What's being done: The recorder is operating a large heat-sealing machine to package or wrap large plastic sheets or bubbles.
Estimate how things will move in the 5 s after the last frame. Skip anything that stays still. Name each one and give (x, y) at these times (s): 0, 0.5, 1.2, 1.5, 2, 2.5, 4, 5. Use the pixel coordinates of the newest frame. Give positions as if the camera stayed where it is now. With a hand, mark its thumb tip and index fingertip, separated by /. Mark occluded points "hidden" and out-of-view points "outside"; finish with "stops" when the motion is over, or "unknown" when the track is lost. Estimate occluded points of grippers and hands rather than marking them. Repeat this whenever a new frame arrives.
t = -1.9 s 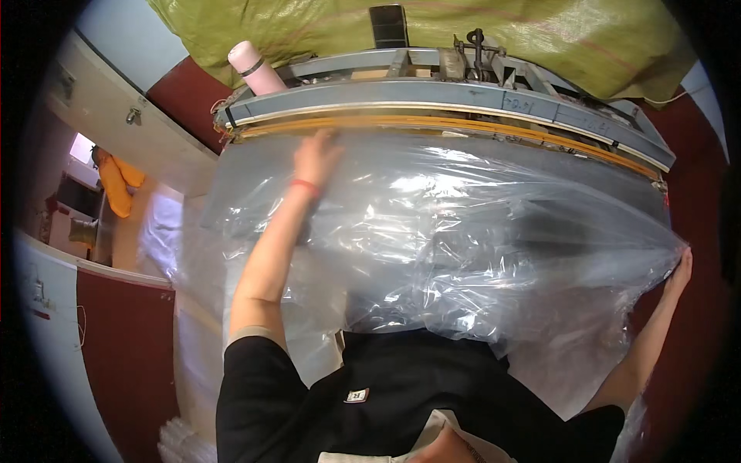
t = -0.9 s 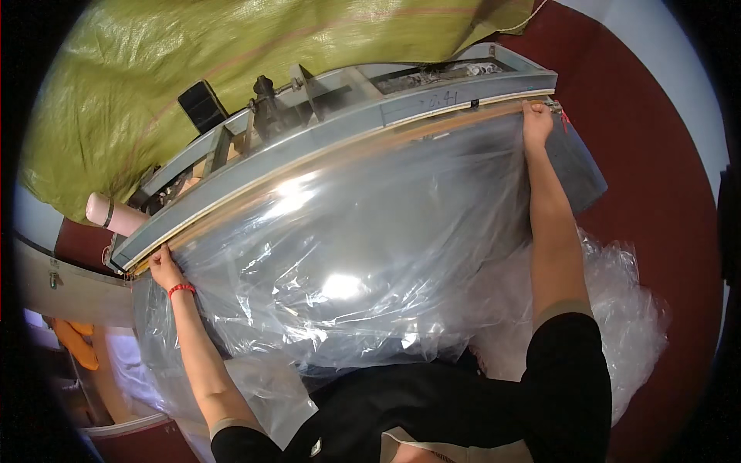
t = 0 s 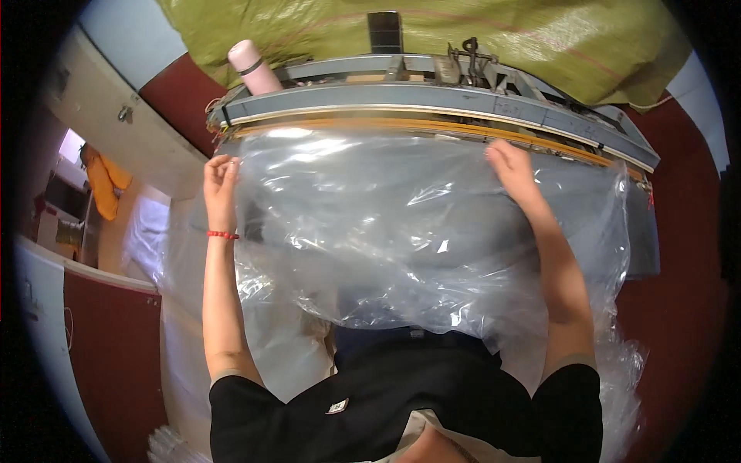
large clear plastic sheet: (411, 237) (420, 246) (419, 251) (420, 246) (444, 263) (448, 263) (440, 234) (413, 284)
left hand: (234, 165)/(229, 159) (233, 225)/(244, 217) (284, 211)/(280, 207) (282, 148)/(277, 145) (325, 158)/(315, 150) (324, 153)/(315, 153) (276, 178)/(270, 176) (362, 219)/(349, 197)
right hand: (488, 152)/(491, 157) (626, 225)/(628, 227) (628, 225)/(629, 228) (628, 226)/(629, 229) (642, 289)/(639, 291) (652, 259)/(650, 263) (624, 202)/(624, 204) (375, 163)/(371, 167)

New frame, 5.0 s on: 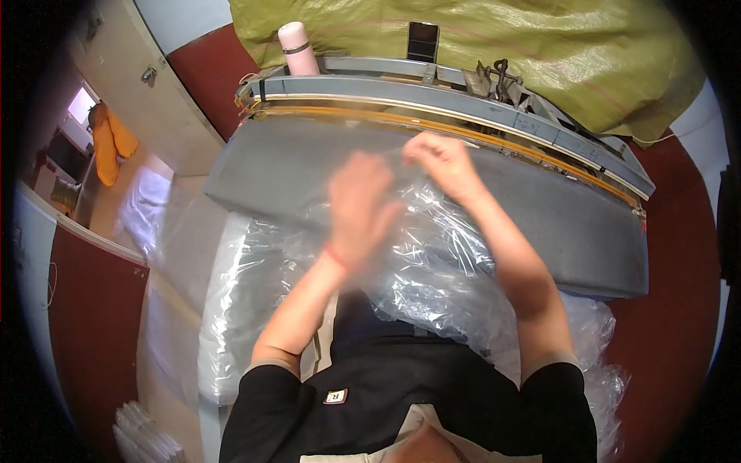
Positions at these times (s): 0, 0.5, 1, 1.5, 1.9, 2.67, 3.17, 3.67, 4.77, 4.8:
large clear plastic sheet: (434, 266) (401, 236) (408, 224) (401, 219) (407, 227) (307, 288) (256, 235) (285, 172) (522, 245) (523, 245)
left hand: (394, 200)/(389, 176) (204, 192)/(203, 194) (282, 142)/(268, 121) (237, 115)/(232, 103) (224, 260)/(220, 254) (225, 217)/(222, 211) (148, 215)/(154, 200) (74, 317)/(70, 300) (505, 150)/(500, 152) (504, 147)/(499, 149)
right hand: (413, 151)/(408, 155) (627, 192)/(623, 189) (639, 245)/(640, 252) (640, 245)/(647, 253) (640, 206)/(647, 204) (267, 264)/(250, 234) (326, 94)/(339, 97) (498, 33)/(488, 18) (613, 199)/(606, 186) (616, 201)/(605, 188)

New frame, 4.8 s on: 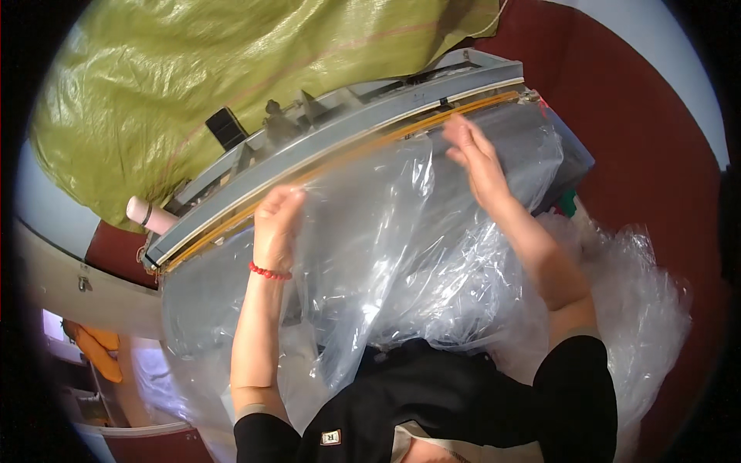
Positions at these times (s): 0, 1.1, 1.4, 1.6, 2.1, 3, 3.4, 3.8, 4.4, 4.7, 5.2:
large clear plastic sheet: (388, 255) (438, 249) (393, 271) (363, 281) (360, 281) (361, 257) (358, 245) (354, 252) (306, 297) (365, 276) (375, 277)
left hand: (301, 191)/(300, 195) (248, 284)/(247, 289) (224, 283)/(223, 287) (222, 260)/(223, 260) (245, 244)/(236, 243) (186, 255)/(191, 258) (184, 256)/(187, 259) (183, 259)/(186, 262) (175, 308)/(170, 303) (251, 330)/(236, 312) (332, 257)/(323, 228)
right hand: (467, 126)/(452, 121) (557, 138)/(566, 139) (561, 136)/(566, 137) (572, 130)/(576, 131) (626, 138)/(621, 134) (506, 98)/(511, 97) (505, 96)/(510, 97) (502, 93)/(504, 95) (364, 188)/(370, 188) (511, 139)/(517, 140) (517, 138)/(525, 139)

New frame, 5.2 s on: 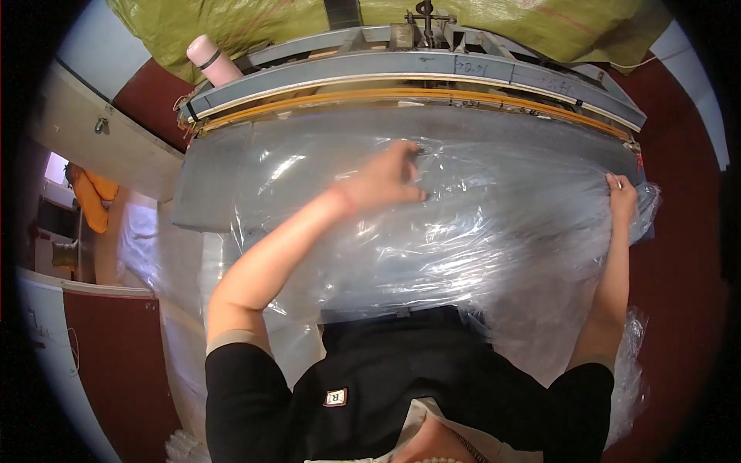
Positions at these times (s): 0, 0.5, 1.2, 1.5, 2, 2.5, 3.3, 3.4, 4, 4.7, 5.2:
large clear plastic sheet: (434, 226) (398, 218) (417, 225) (417, 225) (420, 225) (431, 215) (427, 203) (427, 201) (455, 231) (413, 220) (413, 247)
left hand: (414, 185)/(417, 152) (200, 113)/(204, 104) (292, 189)/(283, 156) (278, 161)/(274, 157) (292, 133)/(284, 128) (267, 119)/(269, 122) (225, 122)/(230, 122) (224, 121)/(229, 123) (339, 276)/(338, 260) (171, 163)/(179, 140) (403, 96)/(392, 98)
right hand: (610, 174)/(614, 179) (611, 173)/(613, 177) (632, 206)/(634, 209) (632, 204)/(634, 208) (634, 209)/(636, 211) (641, 184)/(640, 186) (605, 125)/(607, 127) (603, 123)/(605, 125) (651, 238)/(650, 234) (489, 50)/(481, 37) (463, 61)/(444, 54)

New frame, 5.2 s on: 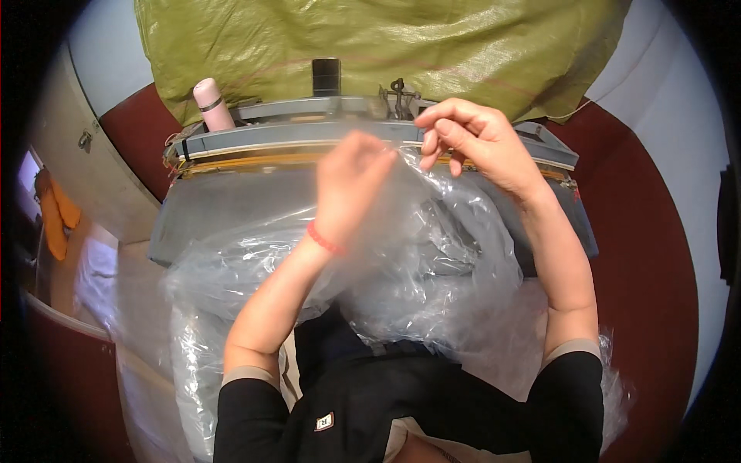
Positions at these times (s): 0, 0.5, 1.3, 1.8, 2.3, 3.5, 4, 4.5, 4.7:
large clear plastic sheet: (399, 260) (403, 262) (354, 276) (412, 264) (441, 282) (377, 285) (347, 255) (364, 270) (368, 277)
left hand: (390, 154)/(382, 155) (350, 235)/(355, 233) (90, 198)/(85, 194) (181, 203)/(173, 197) (472, 261)/(473, 267) (317, 335)/(311, 323) (121, 162)/(123, 144) (264, 228)/(256, 205) (263, 205)/(255, 203)
right hand: (437, 131)/(424, 126) (422, 130)/(414, 131) (609, 245)/(606, 251) (578, 214)/(583, 223) (580, 218)/(582, 226) (578, 212)/(582, 218) (581, 213)/(584, 220) (583, 216)/(587, 222) (588, 218)/(590, 223)

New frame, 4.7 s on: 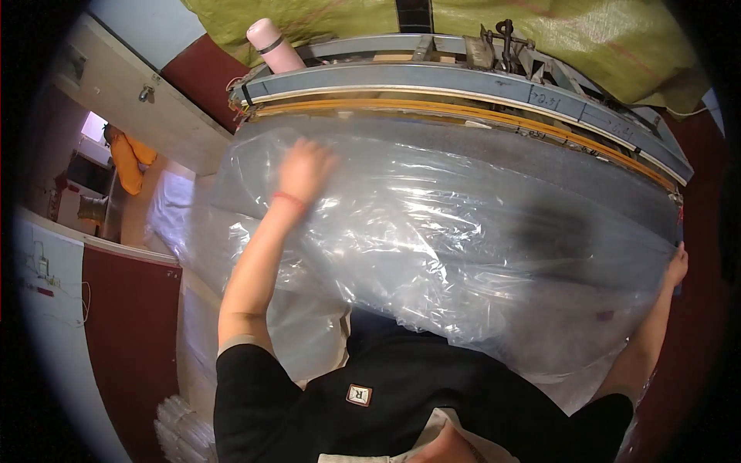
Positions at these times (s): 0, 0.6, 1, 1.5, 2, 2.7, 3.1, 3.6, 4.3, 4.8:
large clear plastic sheet: (446, 249) (466, 254) (487, 229) (492, 218) (491, 222) (431, 261) (455, 260) (484, 257) (521, 279) (534, 286)
left hand: (334, 156)/(326, 154) (337, 140)/(331, 136) (284, 114)/(284, 121) (278, 107)/(283, 113) (283, 109)/(285, 110) (261, 206)/(259, 196) (298, 282)/(301, 278) (205, 132)/(195, 126) (485, 181)/(488, 177) (494, 315)/(510, 320)
right hand: (681, 243)/(681, 249) (707, 263)/(702, 264) (669, 189)/(667, 193) (666, 183)/(666, 189) (675, 188)/(675, 189) (359, 155)/(358, 140) (639, 193)/(639, 199) (687, 266)/(688, 277) (685, 275)/(685, 278) (682, 265)/(682, 269)

